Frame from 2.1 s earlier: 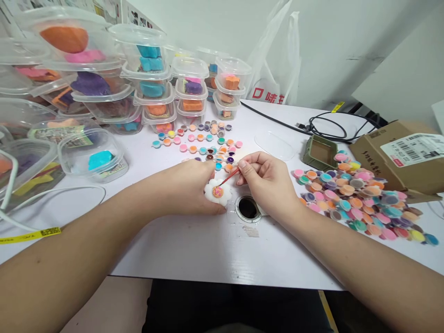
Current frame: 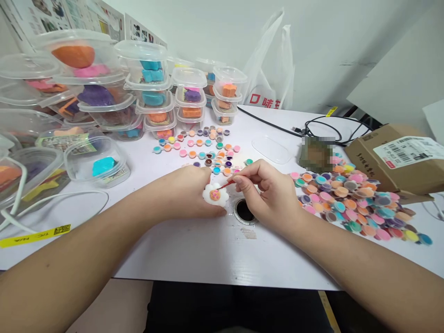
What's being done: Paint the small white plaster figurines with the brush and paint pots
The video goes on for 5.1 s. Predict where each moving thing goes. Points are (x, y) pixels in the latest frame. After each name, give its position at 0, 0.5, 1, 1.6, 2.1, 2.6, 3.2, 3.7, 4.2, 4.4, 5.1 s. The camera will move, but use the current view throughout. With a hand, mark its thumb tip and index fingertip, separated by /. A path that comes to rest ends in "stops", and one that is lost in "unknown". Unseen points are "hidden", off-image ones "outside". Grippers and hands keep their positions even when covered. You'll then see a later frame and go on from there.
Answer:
thin red paintbrush: (230, 183) (230, 184) (224, 190) (225, 188) (234, 165) (220, 165) (204, 169) (205, 171) (224, 173) (227, 174) (235, 183)
left hand: (223, 211)/(204, 194) (224, 211)/(206, 192) (217, 205)/(206, 189) (214, 209)/(208, 190) (189, 174)/(194, 164) (187, 182)/(175, 179) (191, 185)/(179, 182) (193, 185)/(178, 182) (211, 209)/(196, 195) (224, 214)/(207, 197) (217, 206)/(201, 171)
right hand: (236, 178)/(237, 180) (238, 178)/(241, 180) (232, 188)/(231, 189) (236, 184)/(235, 184) (243, 158)/(245, 161) (228, 158)/(231, 160) (211, 166)/(215, 169) (213, 163)/(218, 166) (227, 153)/(236, 161) (232, 155)/(238, 164) (240, 167)/(247, 173)

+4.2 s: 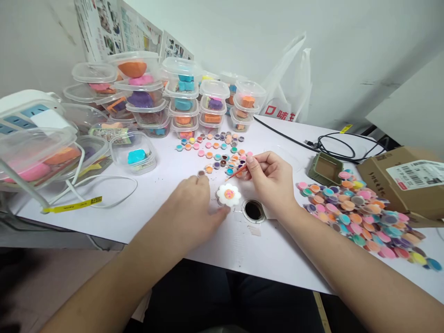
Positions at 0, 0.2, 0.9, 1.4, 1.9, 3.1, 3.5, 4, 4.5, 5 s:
thin red paintbrush: (239, 171) (241, 172) (248, 180) (245, 183) (245, 185) (246, 181) (248, 180) (245, 179) (244, 178) (249, 173)
left hand: (223, 202)/(211, 188) (234, 208)/(219, 192) (229, 201)/(218, 168) (226, 200)/(228, 169) (225, 198)/(236, 172) (224, 198)/(235, 172) (225, 200)/(229, 169) (225, 200)/(229, 167) (226, 200)/(221, 166) (230, 201)/(215, 168)
right hand: (245, 154)/(250, 163) (248, 156)/(252, 165) (255, 166)/(260, 173) (253, 172)/(258, 175) (250, 176)/(254, 178) (252, 169)/(261, 176) (255, 166)/(262, 174) (252, 168)/(256, 172) (251, 168)/(254, 172) (255, 161)/(260, 167)

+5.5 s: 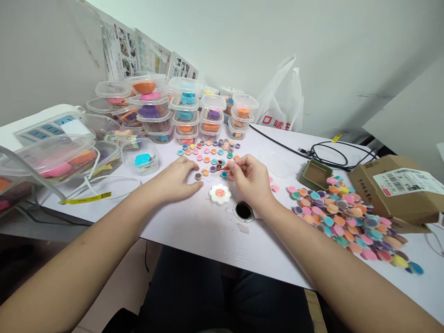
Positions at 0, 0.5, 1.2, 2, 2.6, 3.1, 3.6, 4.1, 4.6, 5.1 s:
thin red paintbrush: (223, 169) (214, 171) (246, 169) (229, 189) (229, 187) (229, 189) (231, 189) (233, 189) (231, 178) (217, 169)
left hand: (201, 179)/(197, 171) (203, 179)/(200, 177) (219, 206)/(223, 184) (224, 201)/(209, 193) (224, 199)/(210, 193) (224, 201)/(210, 193) (225, 205)/(215, 188) (224, 208)/(218, 187) (224, 211)/(211, 192) (201, 181)/(197, 174)
right hand: (228, 162)/(232, 168) (221, 167)/(223, 171) (252, 157)/(255, 164) (237, 177)/(239, 179) (236, 180)/(238, 181) (236, 180)/(237, 181) (239, 178)/(241, 178) (240, 178)/(242, 177) (239, 170)/(241, 170) (221, 169)/(221, 172)

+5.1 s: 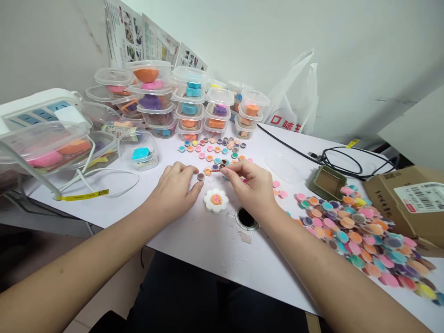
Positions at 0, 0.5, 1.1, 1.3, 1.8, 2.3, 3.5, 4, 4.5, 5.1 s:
thin red paintbrush: (219, 169) (221, 169) (228, 173) (234, 186) (233, 187) (233, 176) (228, 183) (229, 194) stops
left hand: (201, 181)/(197, 173) (207, 194)/(202, 175) (219, 212)/(213, 189) (217, 211)/(214, 188) (216, 214)/(215, 189) (199, 181)/(197, 168) (190, 191)/(195, 174) (221, 216)/(207, 187) (220, 211)/(210, 189) (215, 211)/(215, 188)
right hand: (223, 170)/(223, 173) (227, 166)/(229, 170) (238, 162)/(242, 172) (243, 168)/(249, 179) (241, 172)/(246, 180) (240, 166)/(244, 174) (237, 168)/(240, 180) (233, 178)/(239, 190) stops

